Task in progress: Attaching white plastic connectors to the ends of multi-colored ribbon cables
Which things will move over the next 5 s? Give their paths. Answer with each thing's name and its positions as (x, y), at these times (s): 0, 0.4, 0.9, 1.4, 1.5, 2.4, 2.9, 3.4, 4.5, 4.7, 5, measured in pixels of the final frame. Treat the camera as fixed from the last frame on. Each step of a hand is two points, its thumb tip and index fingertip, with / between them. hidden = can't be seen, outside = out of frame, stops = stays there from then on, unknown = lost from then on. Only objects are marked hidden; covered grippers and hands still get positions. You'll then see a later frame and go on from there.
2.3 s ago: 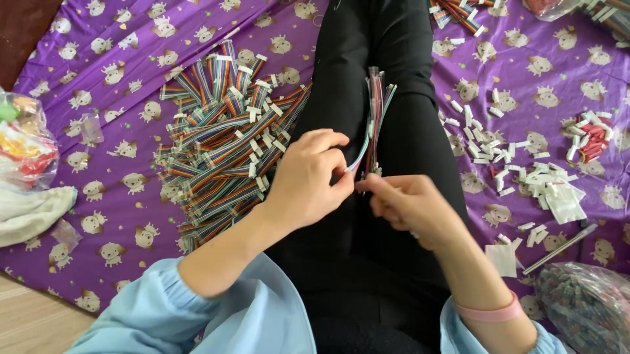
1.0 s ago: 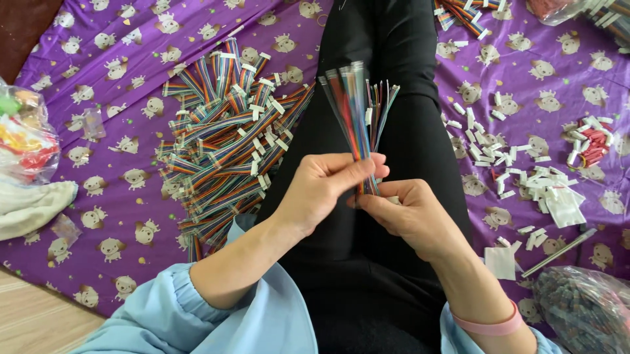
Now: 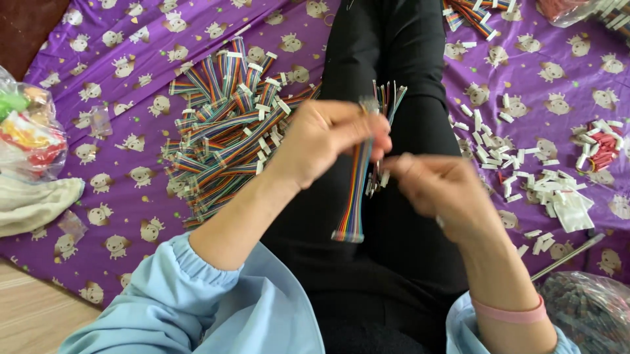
rainbow ribbon cable: (357, 175) (365, 199) (361, 201) (358, 202) (356, 199) (352, 198) (353, 201) (349, 211) stops
handful of white connectors: hidden (434, 203) (430, 162) (429, 160) (425, 161) (422, 187) (418, 197) (417, 202) (415, 199) (417, 195) (414, 200)
left hand: (382, 120)/(385, 127) (400, 174)/(400, 173) (398, 174)/(399, 177) (398, 174)/(397, 178) (397, 173)/(398, 179) (381, 166)/(387, 169) (388, 171)/(394, 173) (392, 182)/(391, 182) (390, 182)/(390, 184) (389, 182)/(389, 183) (385, 183)/(385, 185)
right hand: (397, 164)/(387, 169) (404, 145)/(394, 142) (393, 156)/(396, 150) (384, 154)/(386, 149) (380, 153)/(383, 150) (395, 149)/(391, 152) (395, 146)/(388, 146) (391, 146)/(379, 153) (391, 145)/(397, 180) (394, 145)/(396, 178) (389, 141)/(392, 184)

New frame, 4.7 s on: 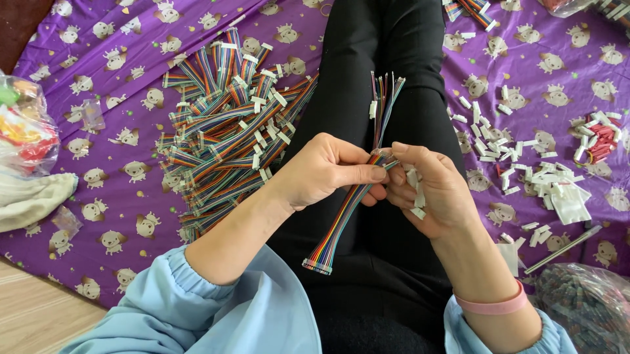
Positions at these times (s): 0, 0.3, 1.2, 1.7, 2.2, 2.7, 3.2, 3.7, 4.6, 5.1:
rainbow ribbon cable: (346, 209) (344, 209) (343, 208) (343, 208) (343, 215) (346, 213) (338, 219) (345, 189) (333, 182) (332, 194)
handful of white connectors: (416, 192) (414, 196) (414, 198) (411, 199) (410, 207) (410, 196) (413, 178) (402, 196) (402, 187) (407, 201)
left hand: (388, 179)/(389, 180) (385, 179)/(384, 181) (385, 177)/(385, 179) (385, 177)/(383, 181) (388, 184)/(386, 185) (389, 184)/(387, 185) (384, 189)/(380, 192) (388, 161)/(388, 173) (373, 161)/(375, 167) (373, 179)/(375, 183)
right hand: (394, 141)/(395, 174) (389, 137)/(392, 180) (396, 146)/(386, 170) (390, 146)/(393, 184) (383, 139)/(389, 183) (388, 145)/(385, 177) (364, 153)/(364, 163) (394, 130)/(383, 138) (412, 160)/(371, 141) (389, 168)/(376, 156)

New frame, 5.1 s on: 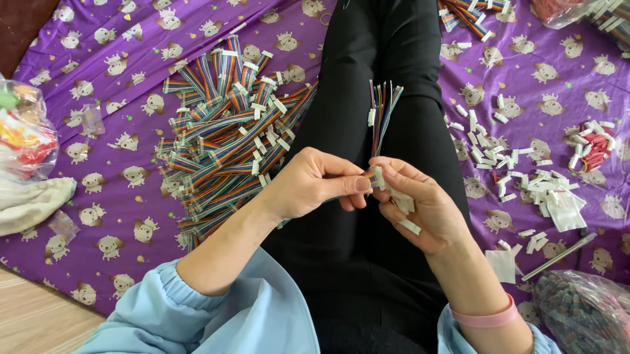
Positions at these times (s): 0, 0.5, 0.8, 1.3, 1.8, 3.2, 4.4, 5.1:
rainbow ribbon cable: (330, 199) (319, 200) (316, 203) (313, 202) (314, 202) (312, 203) (320, 194) (323, 193)
handful of white connectors: (404, 206) (403, 211) (418, 212) (418, 212) (420, 214) (411, 198) (414, 191) (416, 189)
white plastic connector: (379, 178) (371, 181) (380, 188) (381, 191) (382, 194) (374, 197) (379, 186) (382, 185)
white plastic connector: (411, 226) (365, 221) stops
left hand: (370, 184)/(373, 189) (371, 198)/(374, 200) (368, 201)/(369, 204) (364, 202)/(364, 206) (365, 207)/(364, 211) (357, 205)/(360, 208) (360, 177)/(361, 185) (361, 167)/(350, 183)
right hand: (386, 173)/(374, 162) (378, 189)/(371, 182) (390, 193)/(379, 186) (391, 195)/(379, 184) (391, 197)/(378, 186) (374, 198)/(372, 192) (377, 189)/(379, 184) (382, 187)/(381, 183)

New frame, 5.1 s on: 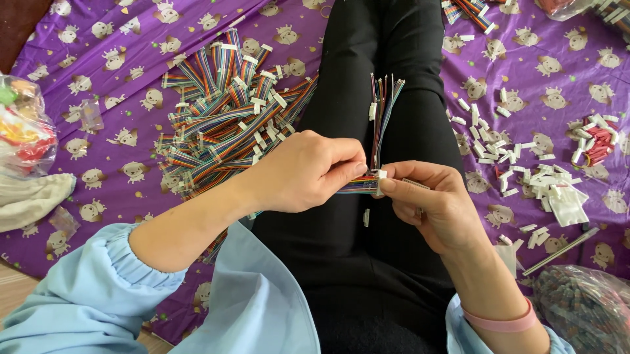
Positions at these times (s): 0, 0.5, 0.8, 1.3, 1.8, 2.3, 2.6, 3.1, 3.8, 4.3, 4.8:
left hand: (360, 163)/(350, 180) (366, 162)/(353, 179) (365, 167)/(351, 180) (366, 169)/(352, 181) (361, 174)/(351, 186) (353, 178)/(340, 188) (354, 179)/(339, 183) (355, 173)/(342, 179) (363, 177)/(350, 179) (351, 180)/(338, 185) (354, 185)/(339, 193)

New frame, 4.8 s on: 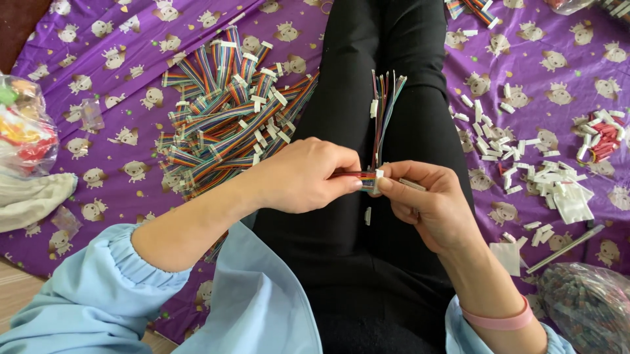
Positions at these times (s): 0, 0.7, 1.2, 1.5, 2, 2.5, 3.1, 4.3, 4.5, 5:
rainbow ribbon cable: (321, 187) (313, 184) (315, 183) (281, 160) hidden hidden hidden hidden hidden hidden
rainbow ribbon cable: hidden hidden hidden hidden (378, 126) (390, 147) (341, 138) (380, 119) (354, 132) (344, 147)
ribbon cable with splayed wires: (382, 117) (382, 117) (382, 117) (382, 117) (381, 121) (379, 116) (442, 110) hidden hidden hidden
white plastic connector: (379, 181) (371, 183) (374, 173) (334, 140) hidden hidden hidden hidden hidden hidden
left hand: (354, 182)/(340, 189) (356, 179)/(350, 189) (362, 178)/(354, 186) (320, 152)/(321, 152) (364, 165)/(362, 166) (381, 143)/(393, 146) (329, 167)/(342, 135) (384, 174)/(393, 168) (368, 134)/(380, 134) (341, 85)/(357, 88)
right hand: (377, 180)/(377, 177) (369, 183)/(371, 180) (375, 174)/(376, 171) (393, 154)/(392, 166) (379, 154)/(386, 156) (408, 171)/(403, 184) (447, 151)/(443, 160) (370, 188)/(370, 203) (364, 195)/(370, 213) (354, 213)/(351, 222)

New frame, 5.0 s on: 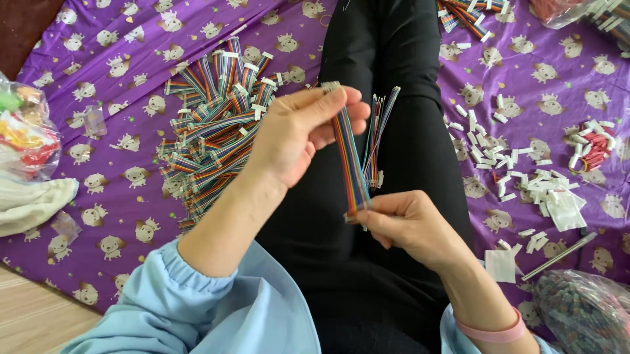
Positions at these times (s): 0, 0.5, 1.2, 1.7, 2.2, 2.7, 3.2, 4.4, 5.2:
rainbow ribbon cable: (346, 152) (345, 209) (343, 211) (344, 211) (340, 212) (342, 203) (334, 209) (317, 207) (311, 204)
handful of white connectors: hidden hidden hidden hidden hidden hidden (408, 200) (426, 219) (422, 213)
white plastic connector: hidden hidden hidden hidden hidden hidden (389, 181) (386, 196) (383, 202)
left hand: (344, 94)/(360, 97) (394, 189)/(393, 191) (389, 189)/(390, 193) (391, 193)/(391, 194) (388, 191)/(387, 192) (386, 181)/(386, 182) (377, 193)/(377, 195) (370, 207)/(372, 207) (366, 209)/(368, 210)
right hand: (356, 217)/(352, 226) (396, 154)/(385, 155) (392, 161)/(386, 160) (397, 161)/(389, 167) (390, 161)/(380, 163) (401, 149)/(377, 156) (395, 181)/(382, 164) (393, 198)/(382, 187) (388, 204)/(382, 193)

